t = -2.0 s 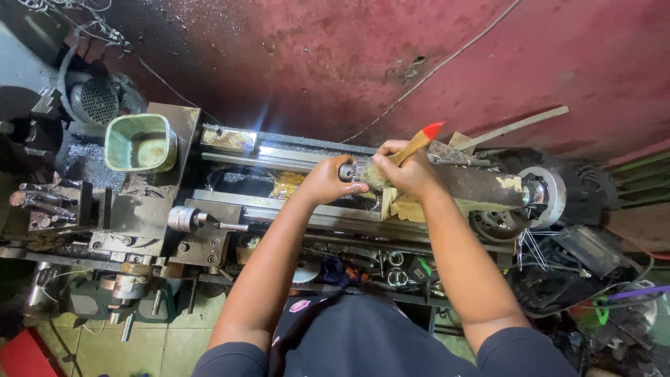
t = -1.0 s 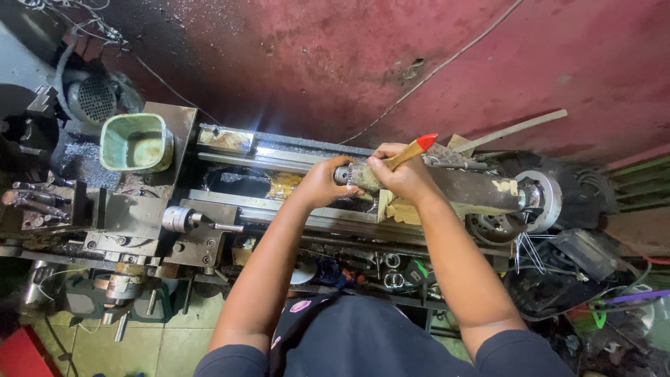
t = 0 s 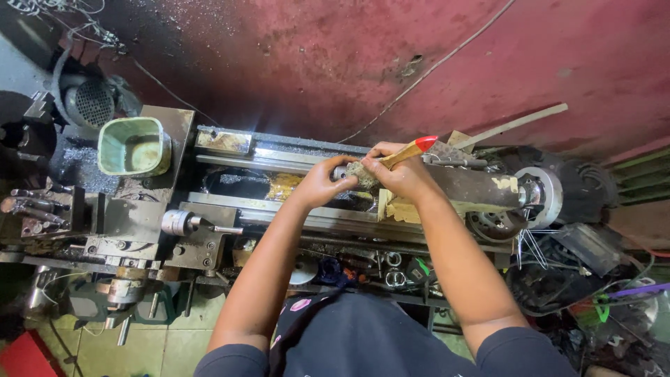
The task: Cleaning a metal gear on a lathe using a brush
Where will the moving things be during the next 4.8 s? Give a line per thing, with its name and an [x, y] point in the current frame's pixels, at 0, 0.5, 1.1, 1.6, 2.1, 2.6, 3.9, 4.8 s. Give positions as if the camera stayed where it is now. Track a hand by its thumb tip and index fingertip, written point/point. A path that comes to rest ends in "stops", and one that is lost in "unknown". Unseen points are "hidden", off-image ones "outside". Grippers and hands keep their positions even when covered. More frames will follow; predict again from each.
wooden paintbrush with red tip: [393, 159] [395, 162] [399, 160] [386, 175] [392, 170] [398, 160] [399, 157] [403, 160]
left hand: [359, 180]/[358, 162] [357, 187]/[357, 163] [351, 191]/[357, 161] [346, 175]/[358, 164] [353, 175]/[357, 163] [360, 191]/[353, 167] [358, 191]/[354, 162] [356, 182]/[353, 169]
right hand: [366, 163]/[367, 166] [372, 166]/[377, 170] [373, 162]/[377, 167] [360, 179]/[372, 183] [367, 175]/[374, 179] [373, 162]/[377, 164] [373, 157]/[376, 158] [375, 159]/[380, 162]

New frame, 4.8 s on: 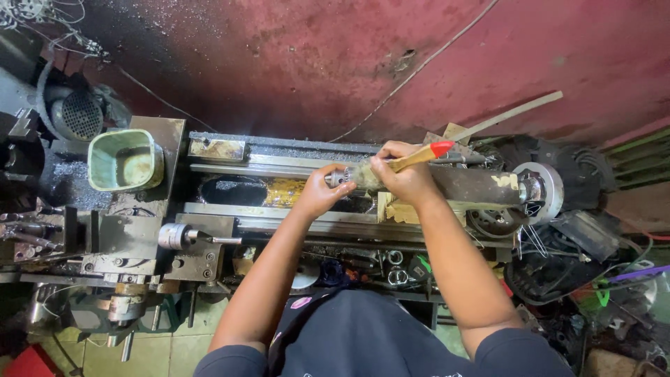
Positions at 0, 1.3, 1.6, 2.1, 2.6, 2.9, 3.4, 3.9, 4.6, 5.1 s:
wooden paintbrush with red tip: [402, 162] [410, 161] [389, 167] [392, 171] [409, 164] [391, 169] [389, 172] [392, 162] [396, 163] [399, 163]
small metal gear: [341, 179] [347, 179] [347, 176] [346, 177] [349, 179] [349, 180] [341, 182] [355, 178] [355, 183] [357, 177]
left hand: [355, 186]/[351, 171] [356, 192]/[352, 163] [362, 190]/[352, 174] [362, 195]/[355, 171] [356, 198]/[353, 172] [355, 198]/[348, 177] [357, 198]/[352, 166] [359, 203]/[351, 174] [352, 200]/[349, 168] [356, 199]/[349, 172]
right hand: [373, 163]/[378, 165] [382, 151]/[386, 161] [362, 164]/[364, 165] [363, 171]/[366, 172] [381, 155]/[385, 160] [361, 169]/[363, 168] [358, 177]/[358, 175] [364, 164]/[364, 161] [365, 164]/[365, 164] [370, 164]/[372, 165]

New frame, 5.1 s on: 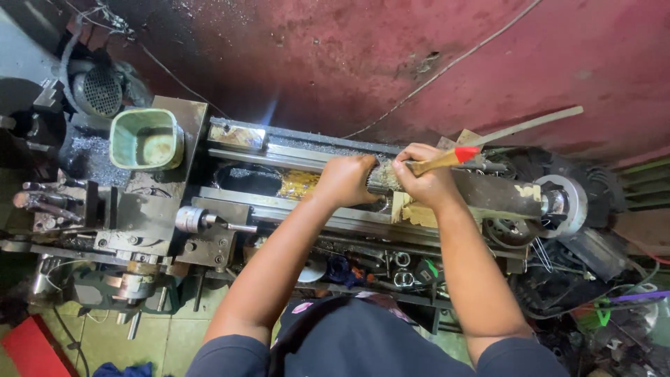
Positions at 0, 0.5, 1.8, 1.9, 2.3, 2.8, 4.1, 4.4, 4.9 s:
left hand: [375, 199]/[370, 171] [375, 201]/[372, 169] [382, 200]/[374, 173] [384, 201]/[375, 172] [383, 202]/[375, 172] [379, 199]/[377, 167] [385, 195]/[376, 168] [386, 204]/[389, 159] [377, 196]/[381, 165]
right hand: [395, 165]/[397, 166] [386, 179]/[389, 169] [389, 171]/[386, 164] [389, 171]/[385, 166] [394, 168]/[391, 164] [394, 173]/[394, 170] [397, 163]/[398, 164] [398, 168]/[401, 168] [399, 171]/[400, 171]

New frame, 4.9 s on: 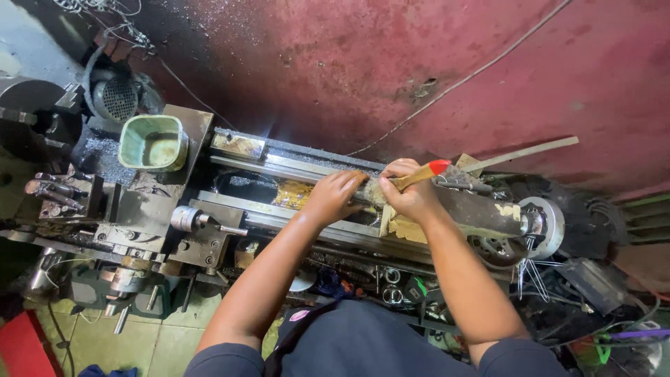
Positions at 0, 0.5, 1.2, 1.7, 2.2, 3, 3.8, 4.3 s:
right hand: [380, 182]/[382, 183] [379, 178]/[381, 182] [379, 178]/[383, 182] [373, 184]/[378, 188] [369, 190]/[371, 189] [379, 181]/[382, 183] [372, 187]/[372, 178] [372, 185]/[374, 181]

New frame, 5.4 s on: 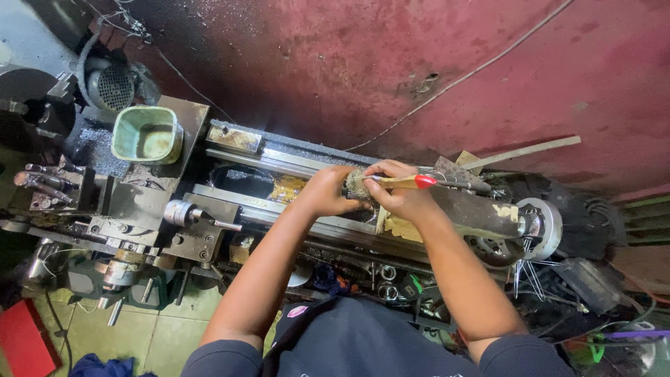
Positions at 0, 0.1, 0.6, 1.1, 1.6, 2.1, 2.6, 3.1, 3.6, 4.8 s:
wooden paintbrush with red tip: [390, 183] [393, 181] [392, 183] [393, 182] [396, 183] [408, 183] [406, 178] [393, 184] stops
right hand: [369, 182]/[369, 177] [373, 180]/[373, 176] [372, 180]/[370, 178] [370, 181]/[370, 179] [372, 177]/[373, 177] [382, 176]/[383, 178] [383, 171]/[384, 175] [370, 185]/[368, 179] [374, 178]/[373, 180] [368, 182]/[366, 180]

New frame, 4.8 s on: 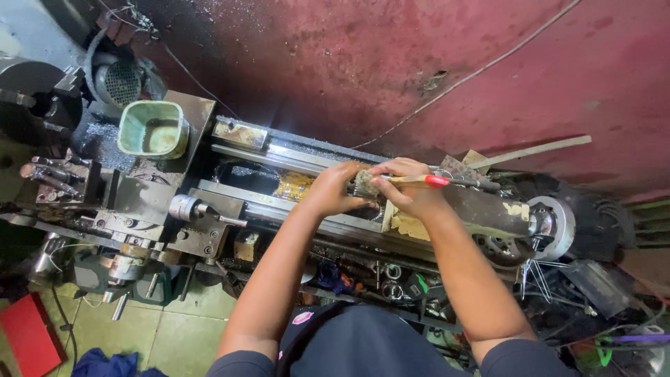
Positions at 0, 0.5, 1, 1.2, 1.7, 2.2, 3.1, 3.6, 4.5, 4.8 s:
right hand: [376, 178]/[374, 176] [380, 171]/[380, 170] [384, 171]/[385, 175] [384, 169]/[384, 173] [387, 166]/[390, 173] [378, 173]/[379, 177] [389, 172]/[392, 177] [372, 192]/[377, 188] [381, 183]/[384, 178] [371, 190]/[373, 185]

